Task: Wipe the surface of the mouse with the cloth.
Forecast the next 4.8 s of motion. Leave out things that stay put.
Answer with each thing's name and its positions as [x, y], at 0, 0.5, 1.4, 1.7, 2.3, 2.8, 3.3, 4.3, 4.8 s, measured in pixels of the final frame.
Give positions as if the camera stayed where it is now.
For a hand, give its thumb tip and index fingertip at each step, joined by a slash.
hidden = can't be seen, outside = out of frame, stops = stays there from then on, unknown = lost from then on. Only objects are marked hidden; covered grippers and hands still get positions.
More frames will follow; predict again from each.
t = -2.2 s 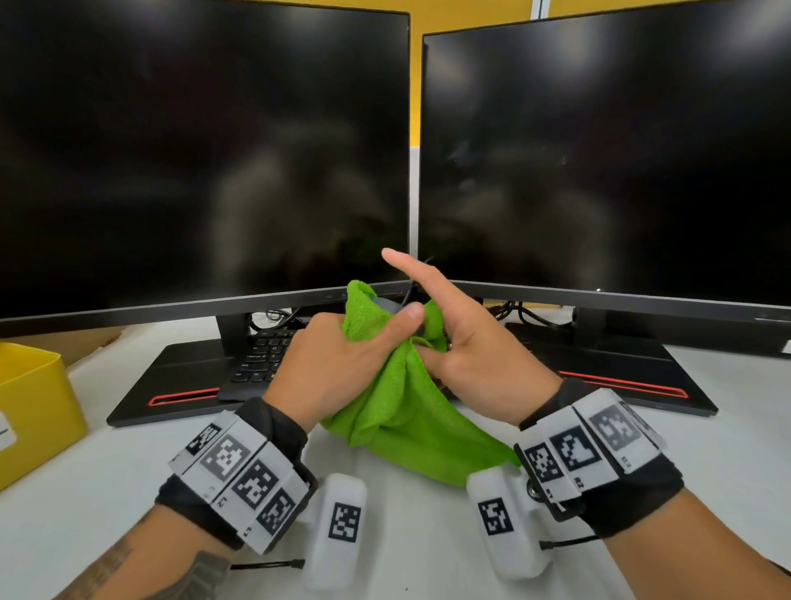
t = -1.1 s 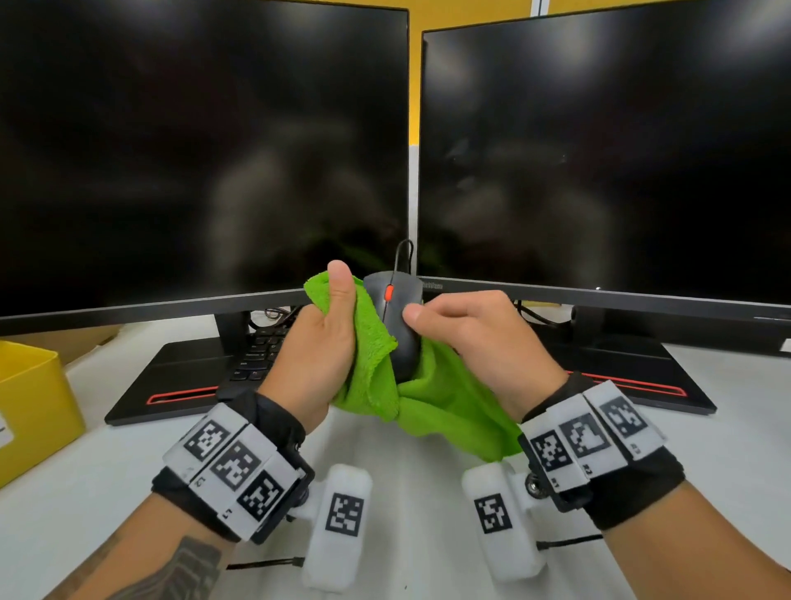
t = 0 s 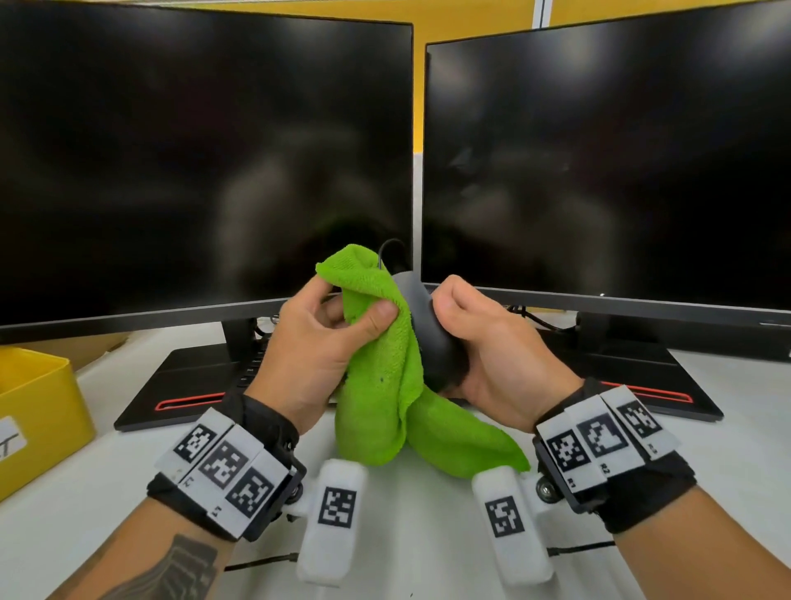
black wired mouse with red scroll wheel: [431, 329] [437, 333] [449, 367] [425, 313] [390, 269] [404, 270] [414, 283] [434, 311] [417, 302]
green cloth: [389, 375] [389, 376] [391, 367] [389, 381] [416, 383] [410, 383] [386, 364] [377, 393] [393, 381]
left hand: [388, 316]/[380, 277] [404, 331]/[391, 291] [361, 286]/[379, 286] [398, 345]/[393, 285] [426, 319]/[400, 279] [445, 371]/[378, 284] [365, 263]/[378, 269] [406, 333]/[405, 296] [410, 325]/[386, 297]
right hand: [427, 295]/[449, 315] [421, 299]/[441, 322] [418, 325]/[420, 337] [438, 303]/[406, 312] [417, 310]/[388, 317] [420, 301]/[370, 316] [397, 318]/[363, 318] [453, 288]/[397, 296] [434, 295]/[382, 296]

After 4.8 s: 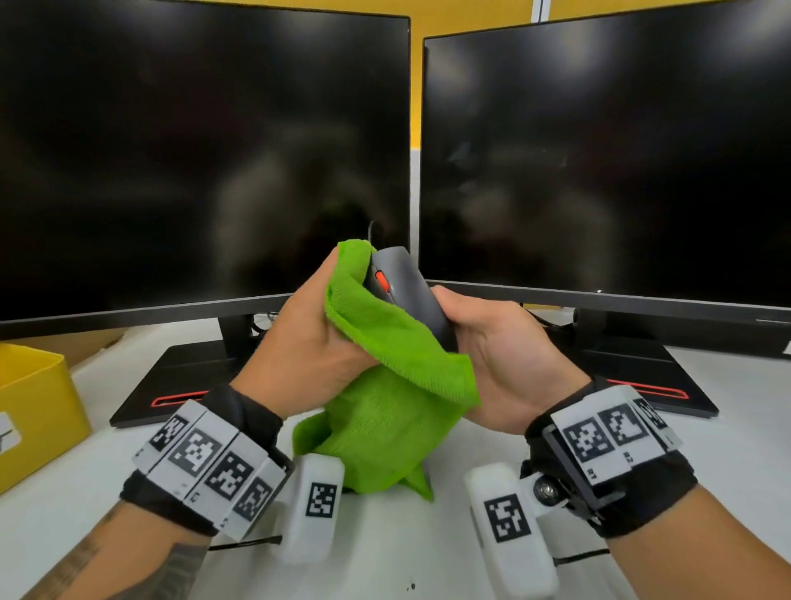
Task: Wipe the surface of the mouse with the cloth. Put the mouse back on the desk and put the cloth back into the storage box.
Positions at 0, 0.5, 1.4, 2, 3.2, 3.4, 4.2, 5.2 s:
black wired mouse with red scroll wheel: [414, 298] [446, 346] [417, 309] [437, 326] [422, 306] [413, 308] [419, 307] [478, 297]
green cloth: [389, 377] [380, 355] [371, 385] [347, 354] [380, 396] [379, 398] [436, 385] [579, 363]
left hand: [407, 321]/[382, 293] [360, 270]/[380, 271] [412, 377]/[392, 261] [353, 303]/[360, 281] [397, 327]/[397, 294] [405, 290]/[402, 310] [441, 383]/[401, 250] [491, 374]/[468, 243]
right hand: [431, 291]/[379, 292] [432, 297]/[378, 292] [429, 295]/[374, 293] [458, 279]/[409, 289] [405, 320]/[406, 308] [378, 346]/[409, 300] [478, 315]/[471, 295] [577, 360]/[594, 361]

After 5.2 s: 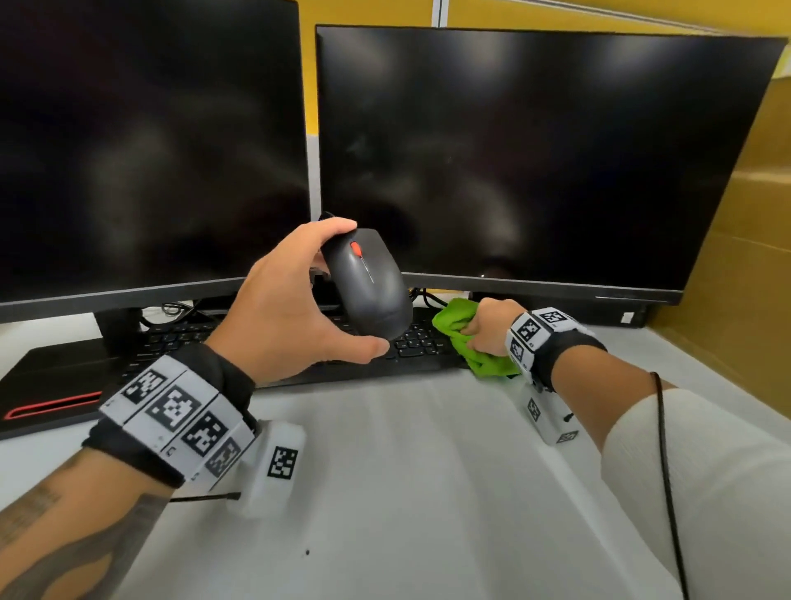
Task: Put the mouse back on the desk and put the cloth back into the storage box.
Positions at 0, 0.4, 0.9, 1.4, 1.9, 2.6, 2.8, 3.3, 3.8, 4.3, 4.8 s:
black wired mouse with red scroll wheel: [368, 283] [414, 304] [426, 311] [423, 307] [471, 275] [434, 282] [406, 266] [450, 282] [460, 270] [477, 314] [491, 350]
green cloth: [470, 339] [522, 342] [510, 327] [503, 291] [491, 347] [483, 282] [490, 340] [450, 375] [405, 332] [336, 328] [323, 336]
left hand: [380, 353]/[359, 232] [414, 364]/[407, 251] [423, 375]/[420, 255] [417, 381]/[419, 244] [469, 343]/[463, 216] [445, 344]/[428, 224] [420, 329]/[395, 218] [444, 350]/[444, 223] [411, 354]/[404, 268] [332, 326]/[340, 292] [319, 338]/[322, 300]
right hand: [468, 337]/[481, 336] [520, 340]/[538, 329] [518, 301]/[494, 291] [530, 286]/[495, 254] [512, 283]/[478, 255] [479, 292]/[475, 253] [489, 343]/[475, 312] [449, 277]/[421, 283] [427, 304]/[429, 283] [463, 306]/[487, 321] [464, 335]/[484, 324]

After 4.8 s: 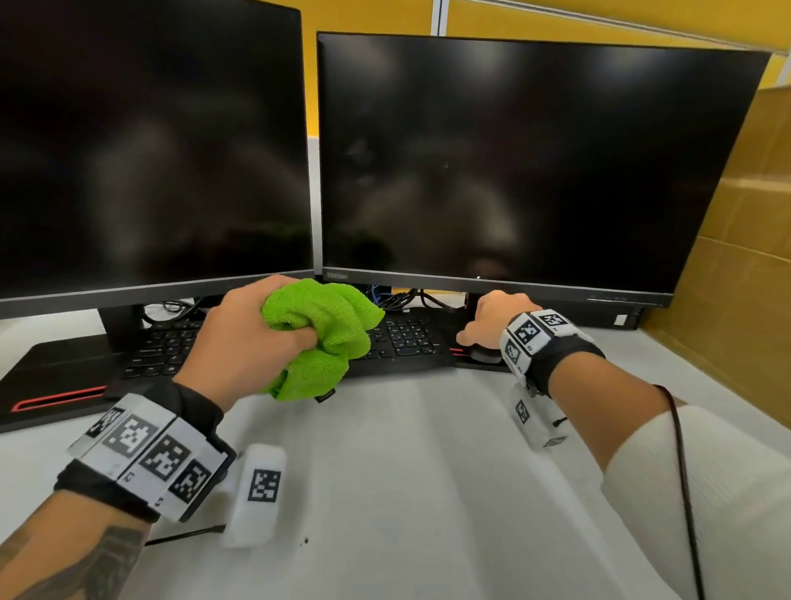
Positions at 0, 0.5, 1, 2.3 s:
green cloth: [321, 334] [327, 341] [338, 334] outside
left hand: [318, 335]/[321, 299] [323, 344]/[326, 303] [336, 334]/[332, 297] outside
right hand: [459, 335]/[479, 325] [445, 343]/[475, 324] [393, 314]/[392, 299] outside

